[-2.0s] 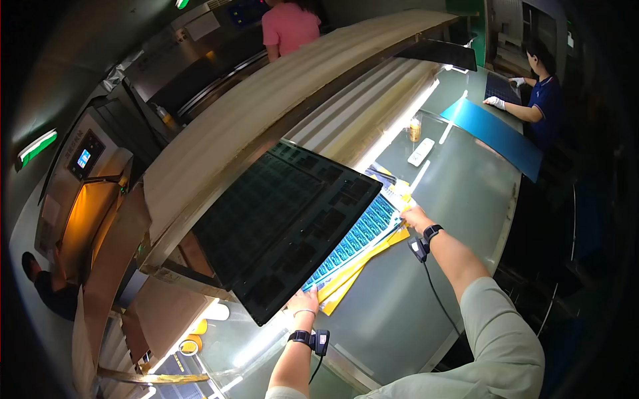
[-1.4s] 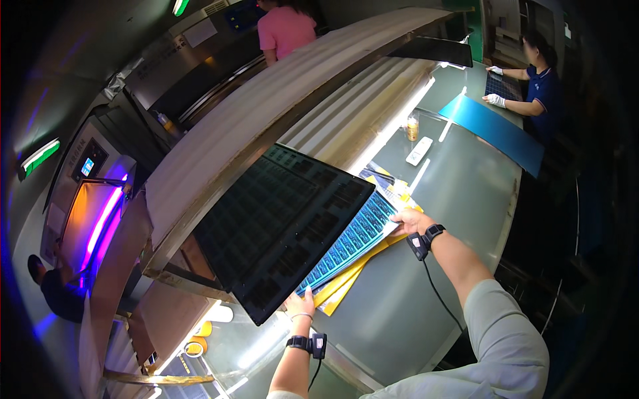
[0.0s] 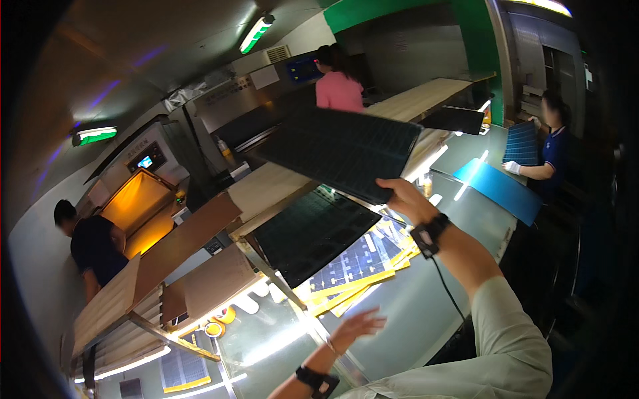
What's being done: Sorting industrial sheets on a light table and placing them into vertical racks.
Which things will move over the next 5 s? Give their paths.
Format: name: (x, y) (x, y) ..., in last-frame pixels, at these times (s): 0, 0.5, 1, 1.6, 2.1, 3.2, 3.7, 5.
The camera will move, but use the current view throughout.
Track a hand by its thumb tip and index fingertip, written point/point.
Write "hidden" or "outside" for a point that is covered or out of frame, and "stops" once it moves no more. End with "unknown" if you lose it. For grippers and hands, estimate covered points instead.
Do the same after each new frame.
blue panel covered with patterned film: (337, 152) (317, 162) (317, 162) (317, 162) (317, 162) hidden hidden hidden
large blue panel with black rectangular patterns: (323, 241) (323, 241) (323, 241) (322, 242) (337, 253) (426, 360) (390, 332) (395, 318)
clear film with black printed pattern: (306, 229) (306, 229) (306, 229) (314, 224) (323, 231) (400, 339) (394, 349) (381, 361)
plain blue sheet: hidden hidden hidden hidden hidden (400, 344) (395, 352) (385, 360)
left hand: (370, 322)/(378, 308) (331, 397)/(330, 390) outside/(317, 398) outside outside (391, 371)/(391, 366) outside outside
right hand: (378, 178)/(371, 174) (360, 292)/(343, 289) (412, 391)/(412, 390) (340, 244)/(333, 248) (364, 256)/(360, 249) (457, 375)/(448, 375) (446, 363)/(441, 367) outside

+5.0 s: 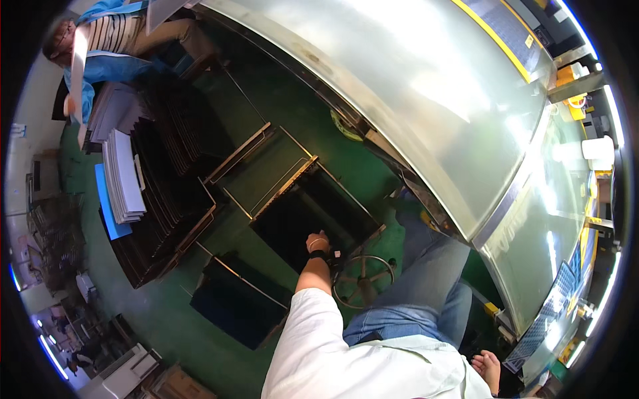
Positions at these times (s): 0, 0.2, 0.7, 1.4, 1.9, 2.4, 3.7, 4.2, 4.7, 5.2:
clear film with black printed pattern: (542, 321) (542, 321) (542, 321) (542, 321) (542, 321) (540, 322) (548, 296) (520, 263) (530, 256) (513, 255)
plain blue sheet: (305, 224) (298, 224) (254, 309) (555, 300) (531, 266) (553, 291) stops
left hand: (322, 232)/(318, 238) (314, 234)/(312, 239) (247, 298)/(253, 315) (470, 309)/(460, 319) (480, 273)/(474, 278) (501, 314)/(493, 304) (562, 237)/(551, 254) (522, 163)/(507, 165) (547, 161)/(541, 157) (506, 161)/(500, 153)
right hand: (488, 353)/(484, 351) (486, 348)/(482, 345) (490, 312)/(486, 307) (524, 321)/(528, 301) (496, 345)/(517, 337) (486, 351)/(506, 342) (529, 362)/(541, 356) (497, 329)/(497, 326) (497, 326)/(496, 331) (496, 329)/(496, 332)

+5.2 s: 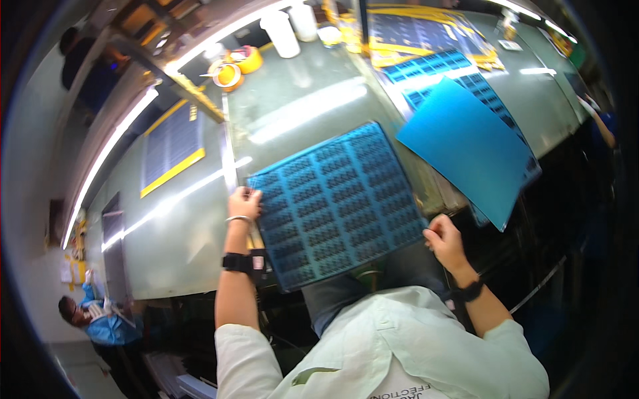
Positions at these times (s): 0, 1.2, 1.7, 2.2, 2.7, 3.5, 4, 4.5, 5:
clear film with black printed pattern: (336, 204) (343, 201) (344, 202) (339, 200) (305, 215) hidden hidden hidden hidden
plain blue sheet: (467, 145) (467, 145) (467, 145) (467, 145) (467, 145) (478, 150) (533, 138) (493, 164) (489, 170)
plain blue sheet: (336, 206) (336, 206) (336, 206) (336, 206) (304, 222) (341, 194) stops
clear film with black printed pattern: hidden hidden hidden hidden hidden hidden hidden (482, 158) (495, 155)
left hand: (258, 190)/(253, 192) (272, 188)/(260, 173) (271, 189)/(258, 174) (293, 270)/(266, 269) (198, 313)/(213, 289) (326, 238)/(299, 208) (337, 197)/(324, 175) (434, 175)/(467, 179) (442, 178)/(471, 187)
right hand: (426, 231)/(431, 231) (387, 154)/(385, 132) (397, 180)/(396, 150) (437, 241)/(431, 211) (433, 181)/(423, 178) (500, 210)/(493, 220) (538, 209)/(537, 194) (469, 240)/(476, 221) (487, 214)/(486, 212)

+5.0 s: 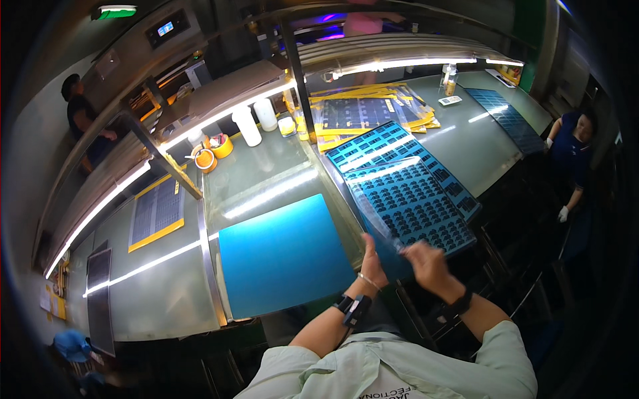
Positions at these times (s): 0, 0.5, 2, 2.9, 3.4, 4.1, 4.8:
plain blue sheet: (404, 217) (254, 255) (265, 386) (261, 383) (240, 372) hidden hidden
clear film with black printed pattern: (409, 204) (321, 158) (342, 224) (341, 226) (319, 242) (283, 255) (284, 256)
left hand: (371, 234)/(401, 237) (250, 294)/(249, 289) (283, 375)/(281, 382) (280, 370)/(274, 376) (252, 348)/(269, 348) (237, 308)/(237, 306) (235, 312)/(234, 311)
right hand: (411, 254)/(410, 254) (451, 140)/(438, 134) (414, 215)/(412, 213) (411, 215)/(409, 212) (393, 257)/(393, 255) (363, 267)/(365, 268) (360, 280)/(366, 281)

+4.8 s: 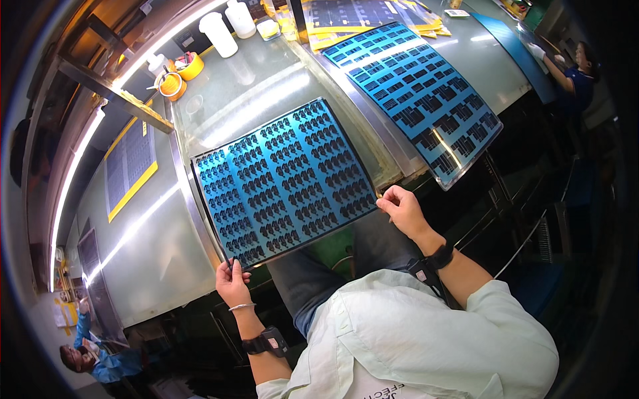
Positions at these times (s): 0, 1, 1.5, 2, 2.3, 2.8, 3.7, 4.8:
left hand: (234, 262)/(233, 260) (236, 261)/(236, 262) (236, 260)/(236, 262) (242, 261)/(237, 263) (244, 260)/(235, 262) (249, 262)/(246, 247) (223, 176)/(201, 171) (265, 270)/(248, 260)
right hand: (379, 203)/(385, 204) (378, 190)/(386, 190) (380, 191)/(388, 192) (384, 191)/(391, 193) (383, 187)/(390, 189) (336, 118)/(325, 104) (369, 178)/(356, 159) outside

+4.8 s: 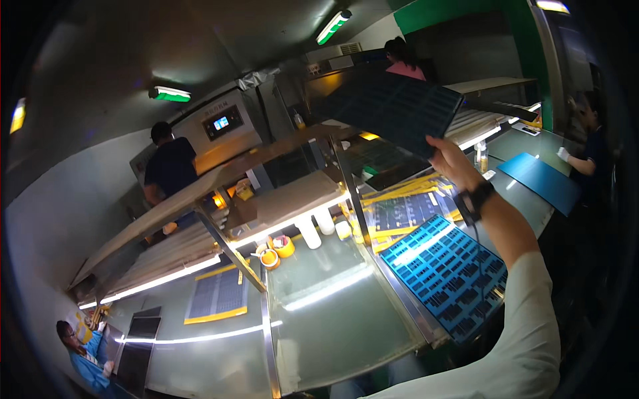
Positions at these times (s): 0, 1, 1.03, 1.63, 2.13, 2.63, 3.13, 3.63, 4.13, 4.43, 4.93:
black smartphone: hidden hidden hidden outside (235, 223) hidden hidden hidden hidden hidden hidden
left hand: outside/(299, 396) outside outside outside/(267, 398) (231, 238)/(236, 235) (426, 259)/(430, 259) (427, 273)/(430, 273) (426, 294)/(428, 290) (392, 296)/(393, 290) (371, 291)/(373, 285) (363, 331)/(367, 330)
right hand: (430, 136)/(423, 129) (466, 263)/(459, 265) (471, 268)/(464, 270) (501, 322)/(497, 322) (505, 345)/(502, 343) (516, 376)/(512, 377) unknown

